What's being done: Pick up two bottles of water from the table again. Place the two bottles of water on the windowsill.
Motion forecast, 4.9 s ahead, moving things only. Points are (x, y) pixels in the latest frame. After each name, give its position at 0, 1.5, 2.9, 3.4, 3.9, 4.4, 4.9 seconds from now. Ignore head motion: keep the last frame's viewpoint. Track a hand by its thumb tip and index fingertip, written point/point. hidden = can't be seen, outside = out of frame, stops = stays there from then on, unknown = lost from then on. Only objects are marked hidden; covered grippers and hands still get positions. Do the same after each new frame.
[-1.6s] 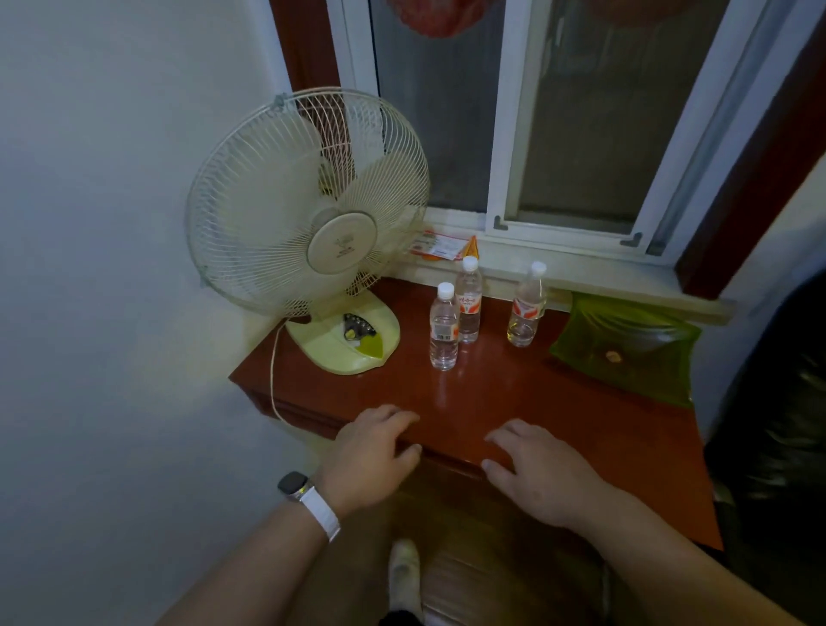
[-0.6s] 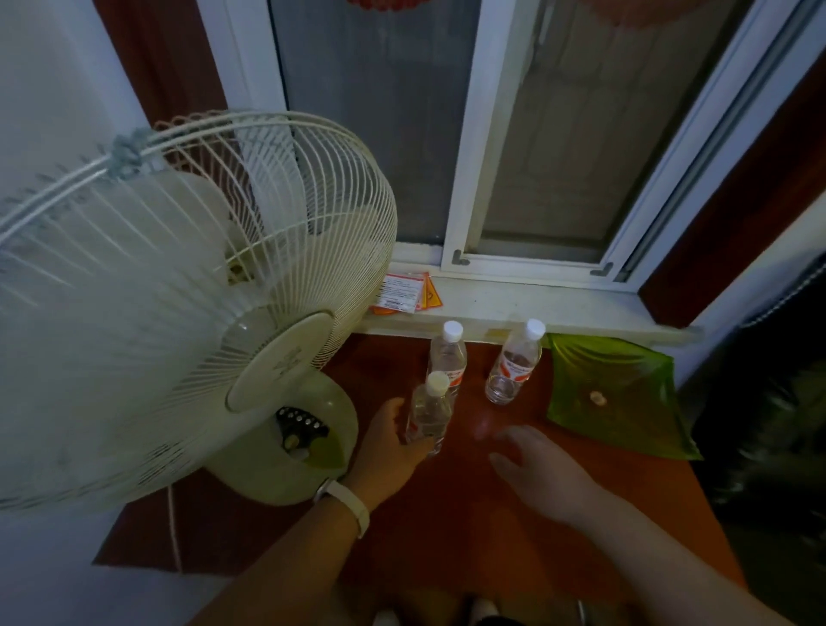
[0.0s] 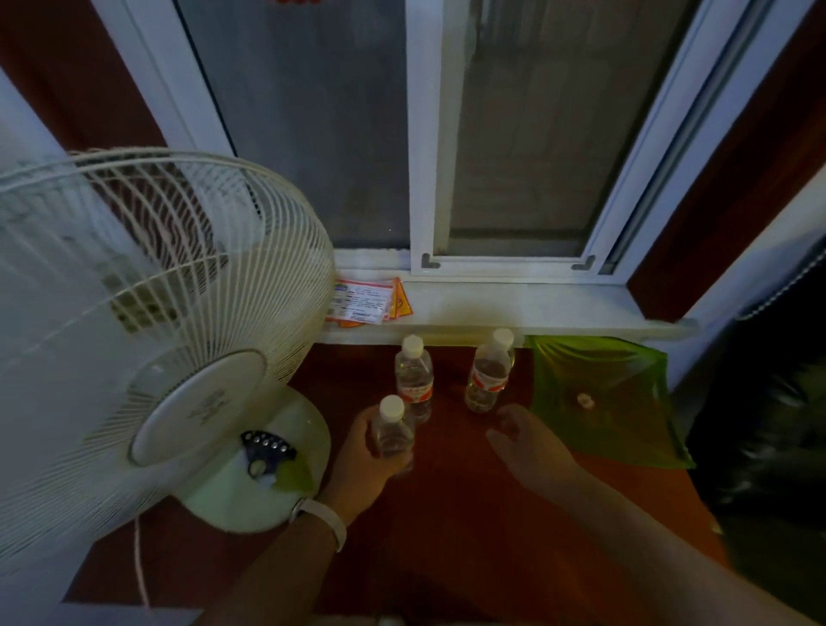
clear water bottle with white cap: (392, 435) (414, 432) (621, 579) outside hidden hidden hidden
clear water bottle with white cap: (490, 372) (490, 366) outside hidden hidden hidden hidden
left hand: (410, 458)/(388, 411) (439, 442)/(419, 408) outside/(670, 584) outside unknown
right hand: (489, 433)/(494, 414) (482, 387)/(492, 361) outside unknown

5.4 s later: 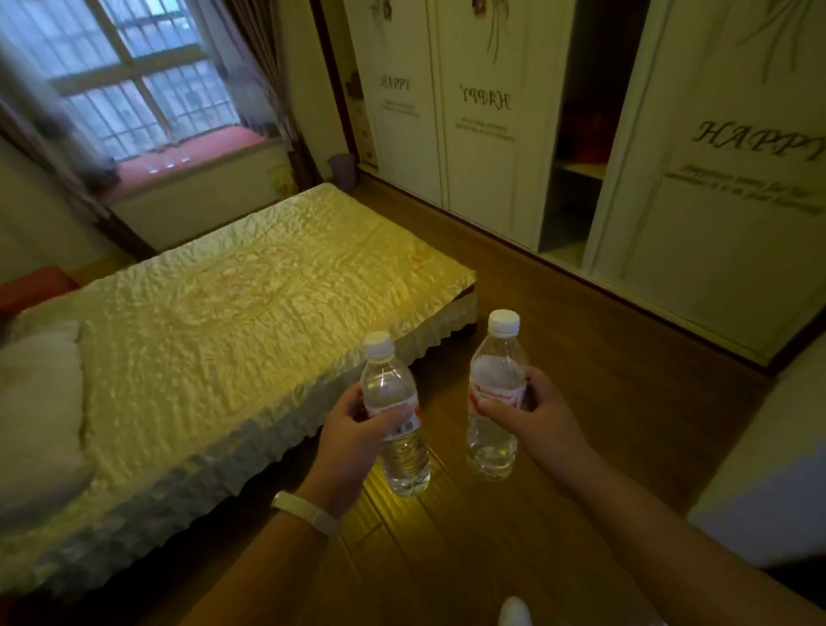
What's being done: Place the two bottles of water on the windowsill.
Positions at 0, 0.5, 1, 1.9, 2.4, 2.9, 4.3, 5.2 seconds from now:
clear water bottle with white cap: (394, 414) (461, 301) (450, 211) (504, 149) (514, 123) (488, 112) (429, 85) (367, 81)
clear water bottle with white cap: (497, 395) (550, 297) (522, 214) (562, 149) (563, 123) (525, 103) (453, 78) (389, 69)
left hand: (410, 410)/(400, 387) (471, 298)/(465, 283) (457, 209)/(454, 198) (509, 147)/(507, 139) (519, 119)/(513, 116) (492, 108)/(486, 107) (432, 82)/(425, 82) (370, 78)/(364, 77)
right hand: (481, 403)/(496, 371) (538, 301)/(549, 281) (509, 210)/(527, 206) (553, 146)/(565, 142) (557, 119)/(565, 116) (519, 102)/(526, 98) (451, 77)/(449, 77) (386, 68)/(386, 68)

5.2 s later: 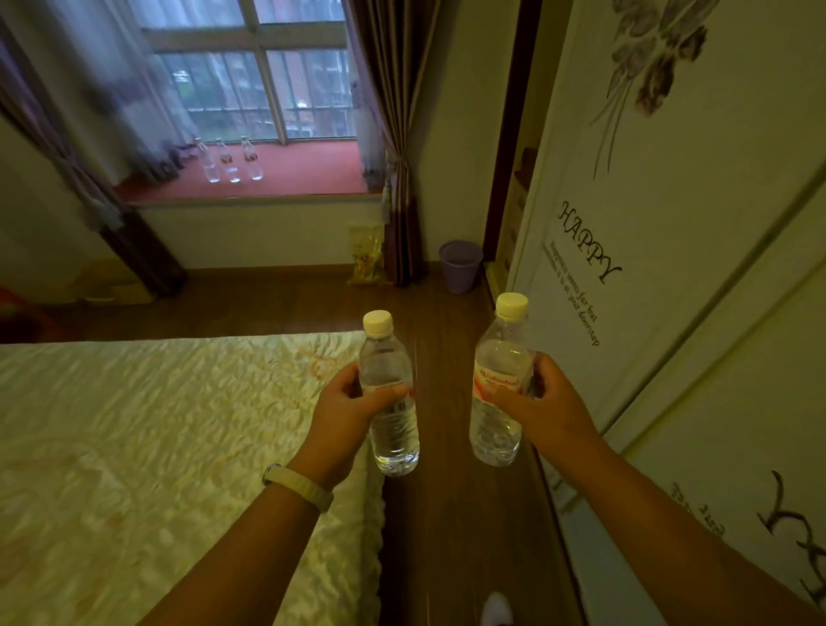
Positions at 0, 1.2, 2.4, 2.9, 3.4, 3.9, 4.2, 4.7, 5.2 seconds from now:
clear water bottle with white cap: (388, 394) (406, 224) (334, 153) (347, 115) (302, 121) (225, 115) (202, 116) (180, 109) (172, 100)
clear water bottle with white cap: (502, 381) (467, 211) (373, 139) (378, 115) (332, 122) (261, 115) (237, 112) (211, 113) (204, 104)
left hand: (401, 392)/(392, 366) (410, 224)/(401, 218) (339, 150)/(331, 150) (351, 112)/(341, 115) (306, 119)/(296, 120) (230, 116)/(220, 112) (207, 116)/(197, 115) (185, 110)/(175, 107) (177, 101)/(169, 98)
right hand: (486, 387)/(504, 354) (458, 214)/(466, 203) (367, 142)/(372, 133) (372, 117)/(375, 110) (328, 122)/(329, 116) (256, 115)/(256, 112) (233, 109)/(233, 111) (206, 111)/(207, 108) (199, 103)/(200, 100)

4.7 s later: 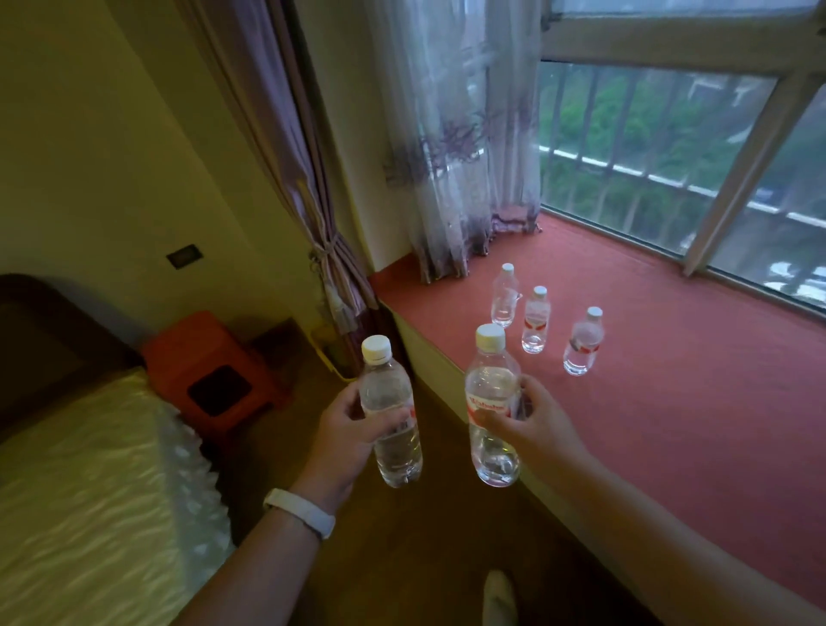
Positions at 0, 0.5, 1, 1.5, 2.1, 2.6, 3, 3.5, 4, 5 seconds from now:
clear water bottle with white cap: (390, 412) (428, 310) (430, 263) (432, 253) (468, 289) (478, 308) (474, 307) (462, 292) (462, 292) hidden
clear water bottle with white cap: (493, 407) (515, 317) (495, 280) (480, 266) (502, 313) (511, 334) (508, 341) stops
left hand: (407, 412)/(394, 378) (442, 311)/(433, 290) (439, 271)/(440, 254) (435, 263)/(442, 248) (468, 300)/(474, 286) (478, 321)/(480, 304) (475, 322)/(478, 302) (458, 281)/(460, 277) (468, 253)/(487, 251) (366, 494)/(418, 515)
right hand: (474, 415)/(493, 384) (498, 321)/(512, 301) (480, 279)/(496, 269) (466, 267)/(483, 257) (485, 310)/(510, 308) (495, 335)/(518, 330) (491, 343)/(515, 338) (509, 314)/(523, 315) (521, 285)/(539, 299) (302, 616)/outside

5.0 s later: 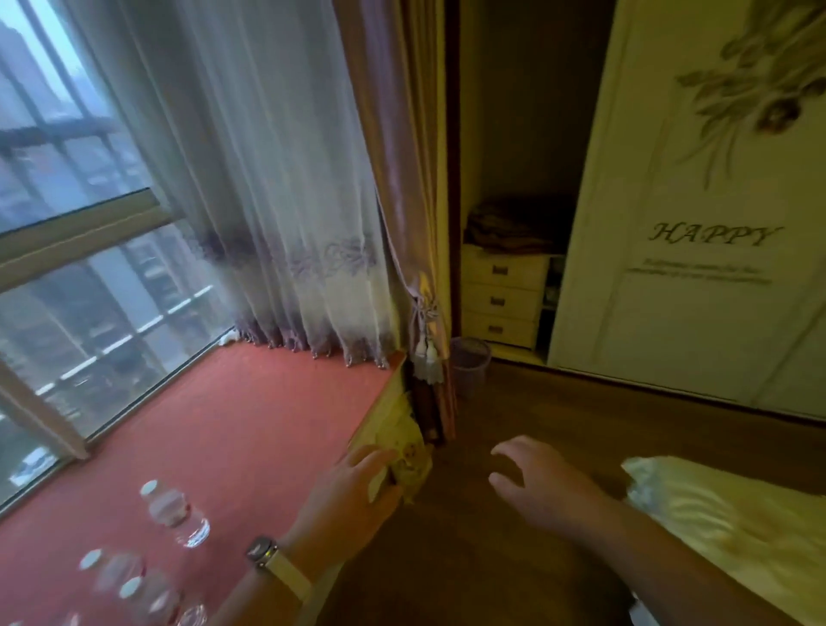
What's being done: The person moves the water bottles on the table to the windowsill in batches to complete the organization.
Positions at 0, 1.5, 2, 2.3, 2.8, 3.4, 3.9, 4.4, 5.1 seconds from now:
left hand: (405, 479)/(400, 447) (567, 280)/(571, 274) (651, 249)/(654, 248) (676, 241)/(678, 246) (710, 226)/(718, 228) outside outside outside outside
right hand: (487, 468)/(485, 440) (615, 299)/(618, 298) (695, 261)/(699, 263) (709, 256)/(716, 256) (741, 227)/(753, 229) outside outside outside outside

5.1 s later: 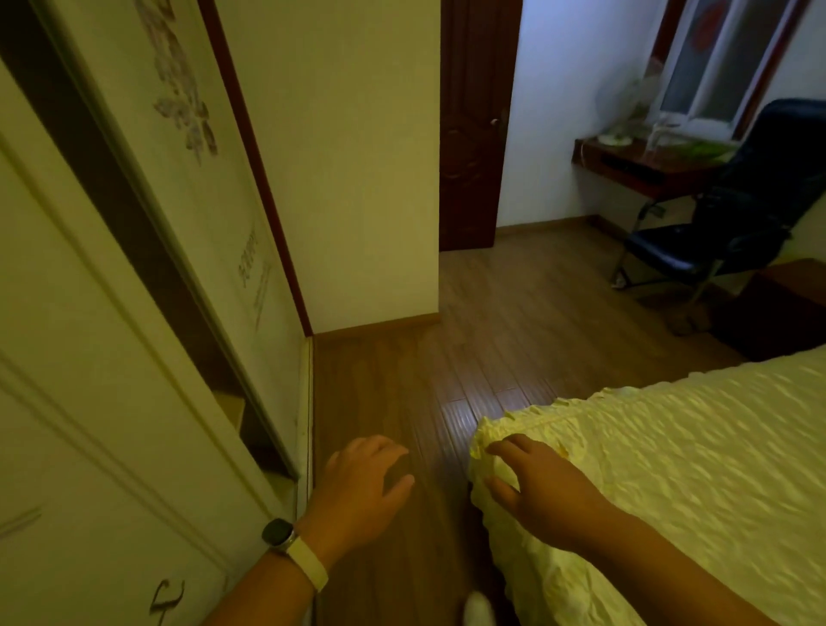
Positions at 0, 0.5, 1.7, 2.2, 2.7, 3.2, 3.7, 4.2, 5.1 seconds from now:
left hand: (414, 469)/(411, 440) (446, 322)/(442, 309) (435, 218)/(437, 219) (486, 207)/(488, 207) (531, 181)/(531, 183) (548, 165)/(550, 177) (557, 153)/(560, 154) (571, 149)/(573, 150) (594, 136)/(595, 137)
right hand: (482, 473)/(482, 440) (492, 319)/(491, 308) (461, 216)/(469, 214) (511, 207)/(518, 208) (557, 183)/(564, 185) (571, 176)/(577, 179) (578, 154)/(585, 156) (592, 151)/(597, 154) (617, 134)/(620, 136)

